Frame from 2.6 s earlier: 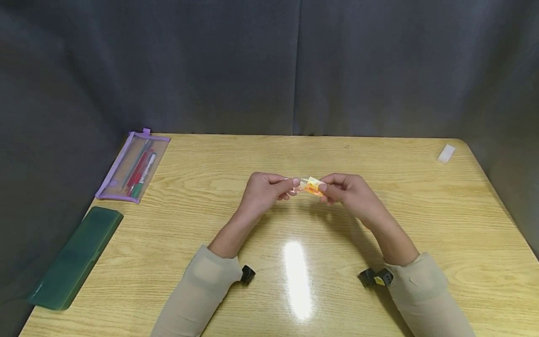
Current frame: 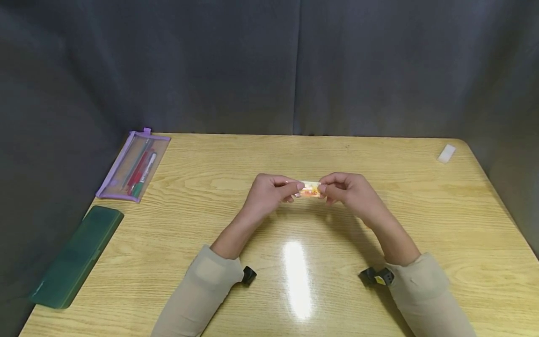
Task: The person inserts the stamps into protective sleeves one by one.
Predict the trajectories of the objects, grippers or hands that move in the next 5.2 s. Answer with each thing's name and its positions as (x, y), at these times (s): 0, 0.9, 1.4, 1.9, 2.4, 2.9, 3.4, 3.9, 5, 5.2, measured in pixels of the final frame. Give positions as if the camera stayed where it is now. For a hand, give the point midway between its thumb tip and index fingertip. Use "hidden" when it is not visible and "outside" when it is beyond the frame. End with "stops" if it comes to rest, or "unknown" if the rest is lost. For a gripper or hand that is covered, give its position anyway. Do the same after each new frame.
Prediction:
orange and yellow stamp: (312, 190) (310, 191) (310, 191) (311, 188) (310, 189) (310, 187) (309, 189) (308, 188) (317, 179) (320, 178)
clear plastic stamp sleeve: (307, 189) (307, 190) (307, 190) (307, 188) (309, 189) (309, 187) (308, 189) (308, 188) (316, 179) (319, 178)
left hand: (303, 186) (305, 189) (306, 189) (302, 184) (302, 185) (302, 183) (301, 185) (300, 184) (306, 175) (309, 176)
right hand: (316, 187) (315, 188) (314, 189) (318, 186) (319, 186) (318, 181) (316, 186) (315, 185) (325, 175) (326, 175)

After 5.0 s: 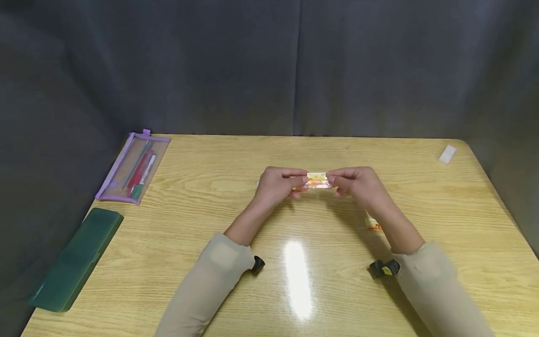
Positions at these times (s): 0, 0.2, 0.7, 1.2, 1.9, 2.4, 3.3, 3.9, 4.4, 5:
orange and yellow stamp: (374, 225) (374, 225) (374, 225) (374, 225) (374, 225) (374, 225) (374, 225) (375, 224) (375, 226) (360, 200)
clear plastic stamp sleeve: hidden hidden hidden hidden hidden hidden (377, 200) (377, 200) (375, 199) (322, 183)
left hand: (307, 176) (309, 177) (315, 181) (313, 180) (310, 163) (325, 165) (360, 188) (372, 196) (367, 201) (322, 186)
right hand: (325, 176) (327, 176) (329, 180) (330, 181) (335, 176) (357, 181) (372, 215) (372, 218) (373, 223) (356, 201)

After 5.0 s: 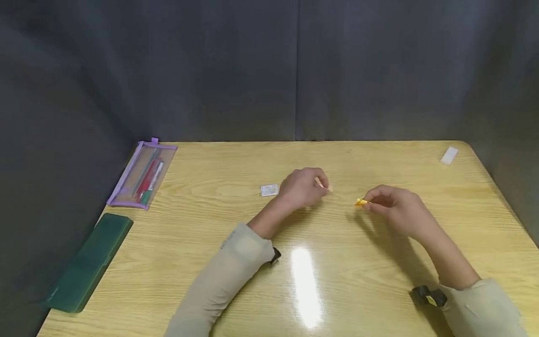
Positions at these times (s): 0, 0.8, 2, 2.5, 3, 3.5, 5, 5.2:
orange and yellow stamp: (362, 202) (320, 181) (322, 178) (322, 174) (318, 181) (315, 184) (312, 188) (311, 188)
clear plastic stamp sleeve: (324, 185) (295, 183) (300, 181) (302, 179) (304, 179) (307, 184) (309, 187) (310, 188)
left hand: (325, 189) (294, 182) (299, 179) (298, 178) (298, 176) (303, 181) stops
right hand: (358, 203) (320, 178) (322, 178) (322, 176) (319, 181) stops

